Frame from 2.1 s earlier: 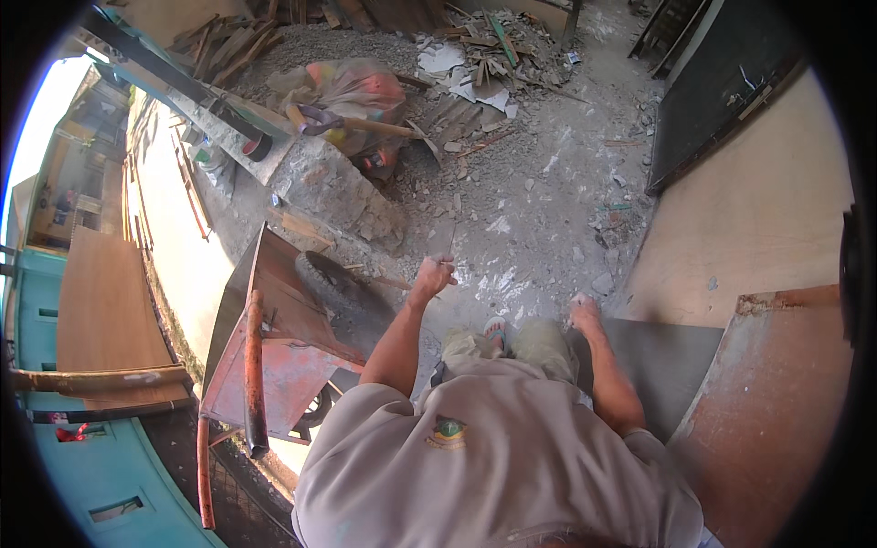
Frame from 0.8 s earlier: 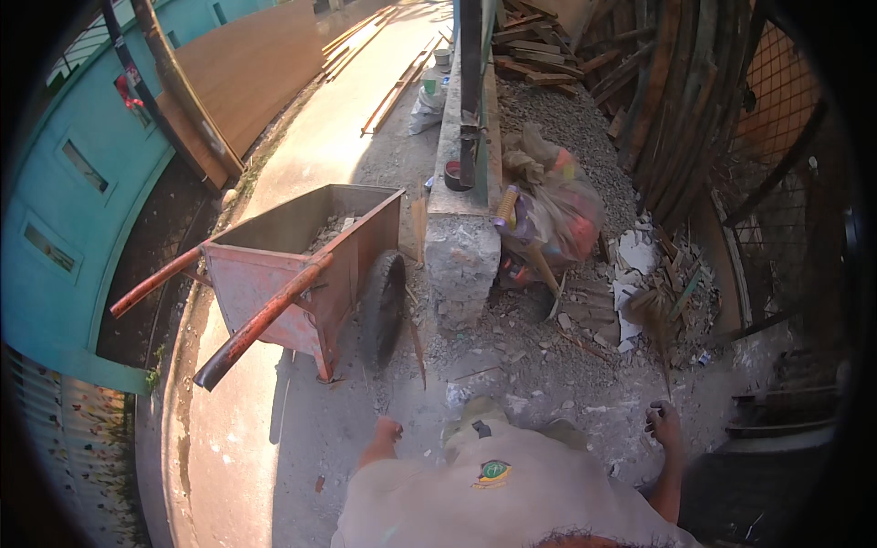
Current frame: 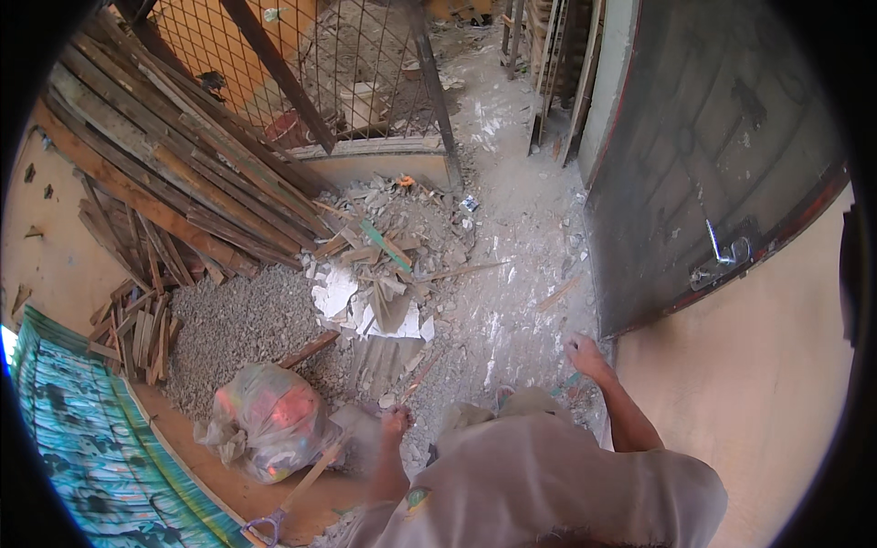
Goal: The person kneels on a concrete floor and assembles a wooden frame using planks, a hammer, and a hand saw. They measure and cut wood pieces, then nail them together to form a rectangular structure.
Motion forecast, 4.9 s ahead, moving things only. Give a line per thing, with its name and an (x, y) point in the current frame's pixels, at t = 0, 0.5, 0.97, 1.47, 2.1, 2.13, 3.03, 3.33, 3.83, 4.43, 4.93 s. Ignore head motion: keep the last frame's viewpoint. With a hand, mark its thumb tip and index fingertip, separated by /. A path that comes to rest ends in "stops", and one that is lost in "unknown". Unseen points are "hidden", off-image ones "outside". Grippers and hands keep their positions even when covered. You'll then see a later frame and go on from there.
left hand: (406, 409)/(408, 411) (430, 312)/(431, 316) (452, 167)/(453, 171) (456, 130)/(458, 136) (422, 37)/(418, 40) (426, 37)/(422, 40) (427, 47)/(424, 49) (433, 9)/(433, 11) (461, 6)/(462, 11) outside outside
right hand: (566, 346)/(566, 346) outside outside outside (509, 56)/(510, 59) (507, 54)/(508, 56) (496, 34)/(501, 37) (491, 27)/(494, 31) outside/(508, 1) (522, 8)/(523, 10) outside/(532, 2)

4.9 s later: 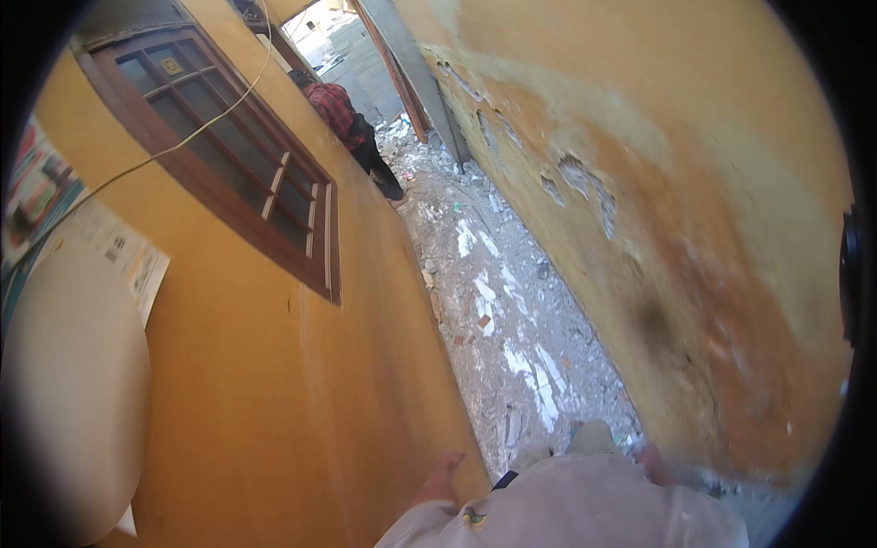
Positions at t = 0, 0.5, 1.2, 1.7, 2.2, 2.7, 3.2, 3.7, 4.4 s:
left hand: (469, 450)/(463, 455) (460, 355)/(458, 363) (408, 236)/(409, 240) (401, 189)/(400, 195) (393, 134)/(392, 138) (373, 125)/(373, 128) (383, 143)/(384, 146) (376, 127)/(378, 130) (400, 127)/(405, 131)
right hand: (633, 452)/(637, 450) (580, 275)/(583, 279) (493, 172)/(497, 171) (457, 139)/(460, 141) (433, 126)/(434, 128) (389, 107)/(390, 108) (400, 112)/(402, 111) (373, 116)/(374, 116) (361, 125)/(362, 128)

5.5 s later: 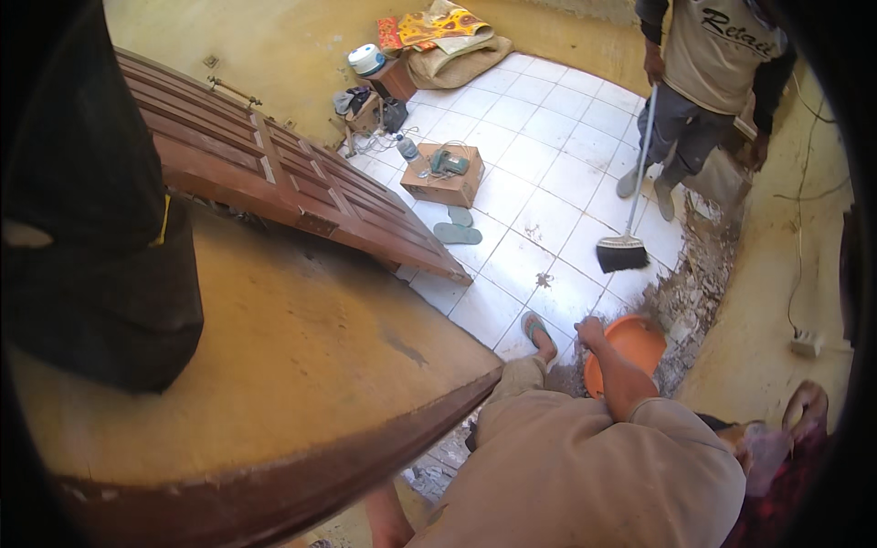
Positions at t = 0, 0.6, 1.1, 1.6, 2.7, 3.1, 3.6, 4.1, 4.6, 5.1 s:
claw hammer with wooden handle: hidden hidden (380, 113) (380, 113) (380, 113) (385, 123) (381, 106) (464, 76) (517, 58) (499, 142)
clear plastic water bottle with blue cap: (407, 148) (407, 148) (407, 148) (407, 148) (407, 148) (407, 148) (407, 148) (407, 148) (409, 146) (417, 88)
left hand: (347, 405)/(342, 395) (417, 318)/(412, 319) (477, 278)/(472, 280) (404, 164)/(403, 171) (446, 115)/(454, 124) (423, 104)/(432, 109) (400, 92)/(398, 105) (458, 79)/(467, 82) (510, 63)/(521, 70) (491, 137)/(489, 153)
right hand: (575, 327)/(579, 331) (474, 224)/(478, 222) (508, 166)/(515, 165) (538, 114)/(542, 115) (392, 95)/(389, 94) (393, 109)/(392, 109) (381, 90)/(381, 93) (408, 135)/(400, 147) (404, 146)/(398, 152) (399, 93)/(389, 94)

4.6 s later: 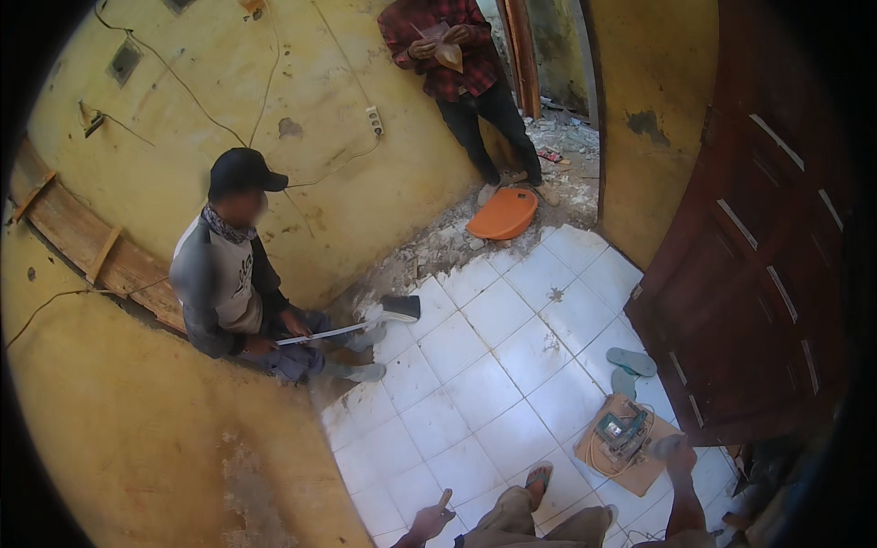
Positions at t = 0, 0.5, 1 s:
claw hammer with wooden handle: (438, 510) (554, 320) (556, 197)
clear plastic water bottle with blue cap: (665, 448) (648, 301) (561, 72)
left hand: (454, 514)/(448, 500) (561, 295)/(570, 299) (545, 159)/(566, 174)
right hand: (671, 449)/(682, 437) (675, 289)/(690, 284) (564, 56)/(578, 53)

